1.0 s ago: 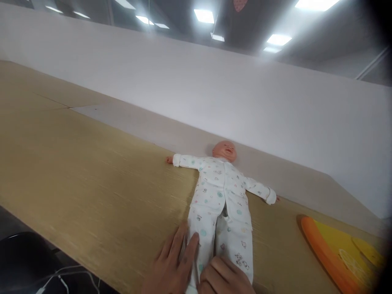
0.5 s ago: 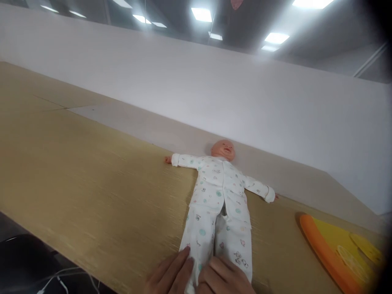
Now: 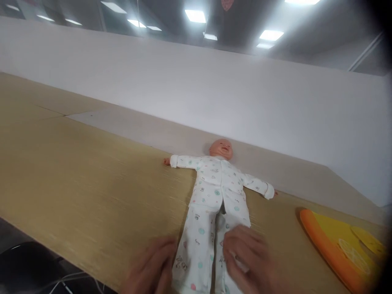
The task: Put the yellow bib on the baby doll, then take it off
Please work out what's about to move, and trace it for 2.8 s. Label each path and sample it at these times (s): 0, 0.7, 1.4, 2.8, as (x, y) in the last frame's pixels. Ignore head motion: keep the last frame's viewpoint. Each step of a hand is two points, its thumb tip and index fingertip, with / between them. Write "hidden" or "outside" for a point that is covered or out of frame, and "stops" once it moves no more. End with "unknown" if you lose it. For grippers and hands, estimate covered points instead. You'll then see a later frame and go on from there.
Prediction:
left hand: (169, 265)/(174, 250) (189, 186)/(196, 179) (193, 191)/(196, 185) (188, 191)/(192, 185)
right hand: (230, 248)/(228, 259) (248, 207)/(245, 194) (239, 212)/(245, 196) (248, 208)/(247, 196)

